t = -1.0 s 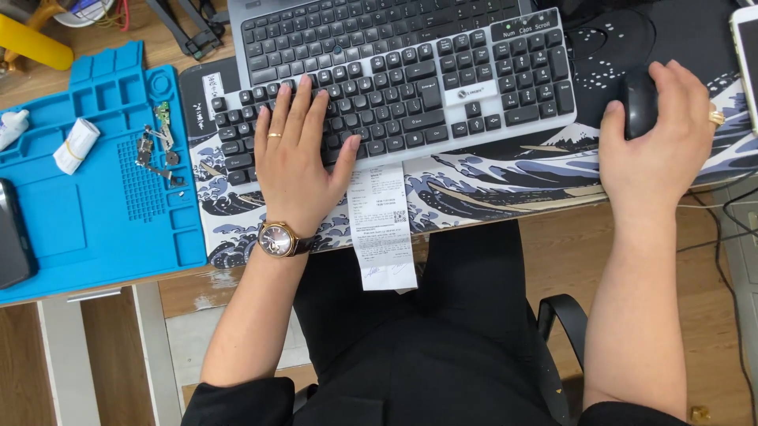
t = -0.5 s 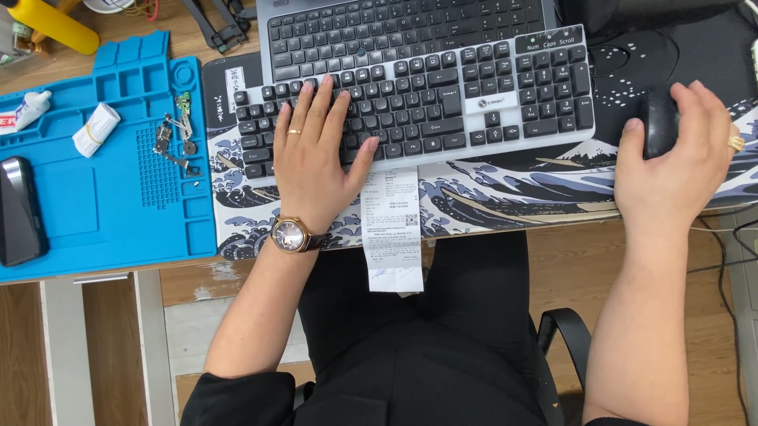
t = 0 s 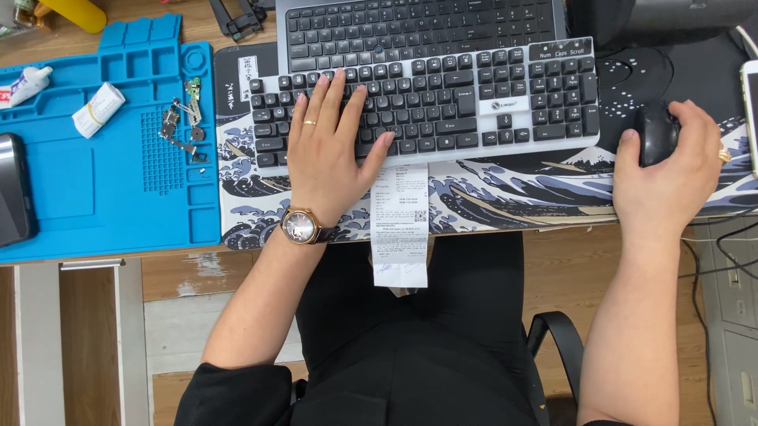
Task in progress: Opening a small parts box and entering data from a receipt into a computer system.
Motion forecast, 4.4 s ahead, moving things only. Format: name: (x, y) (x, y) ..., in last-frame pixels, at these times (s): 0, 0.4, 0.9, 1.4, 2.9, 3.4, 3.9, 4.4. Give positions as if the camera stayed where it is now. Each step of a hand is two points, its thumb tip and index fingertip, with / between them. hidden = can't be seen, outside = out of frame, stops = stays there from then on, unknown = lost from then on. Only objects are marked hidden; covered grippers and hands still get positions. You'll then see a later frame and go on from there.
black computer mouse: (657, 134) (652, 134) (649, 135) (658, 133) (647, 140) (652, 134) (654, 132) (638, 135)
right hand: (634, 136)/(671, 109) (631, 136)/(667, 112) (629, 138)/(659, 110) (636, 134)/(668, 107) (630, 139)/(648, 113) (635, 133)/(658, 106) (637, 130)/(660, 103) (622, 136)/(643, 107)

